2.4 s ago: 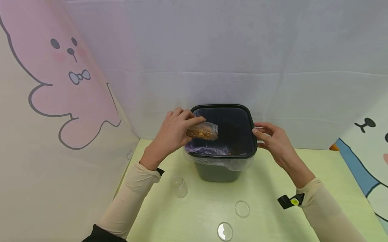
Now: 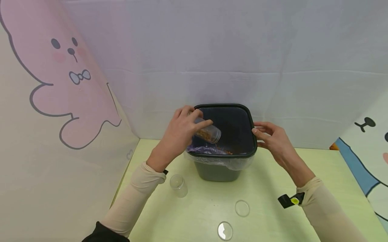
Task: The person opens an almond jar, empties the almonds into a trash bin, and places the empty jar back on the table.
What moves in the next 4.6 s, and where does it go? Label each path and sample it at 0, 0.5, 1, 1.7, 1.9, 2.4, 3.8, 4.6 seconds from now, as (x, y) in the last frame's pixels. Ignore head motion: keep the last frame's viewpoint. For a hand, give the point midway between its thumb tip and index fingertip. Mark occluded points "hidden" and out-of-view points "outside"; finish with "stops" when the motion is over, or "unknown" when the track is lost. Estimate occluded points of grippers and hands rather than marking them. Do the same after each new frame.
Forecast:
clear plastic almond jar: (207, 131) (208, 129) (208, 130) (214, 137) (210, 135) (210, 132) (207, 128) (197, 166)
left hand: (200, 126) (208, 126) (206, 124) (213, 126) (212, 126) (208, 120) (203, 126) (197, 171)

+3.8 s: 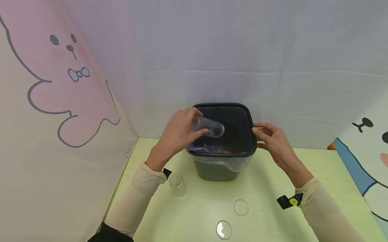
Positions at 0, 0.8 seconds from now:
clear plastic almond jar: (207, 127) (198, 165)
left hand: (203, 125) (197, 170)
right hand: (252, 127) (258, 150)

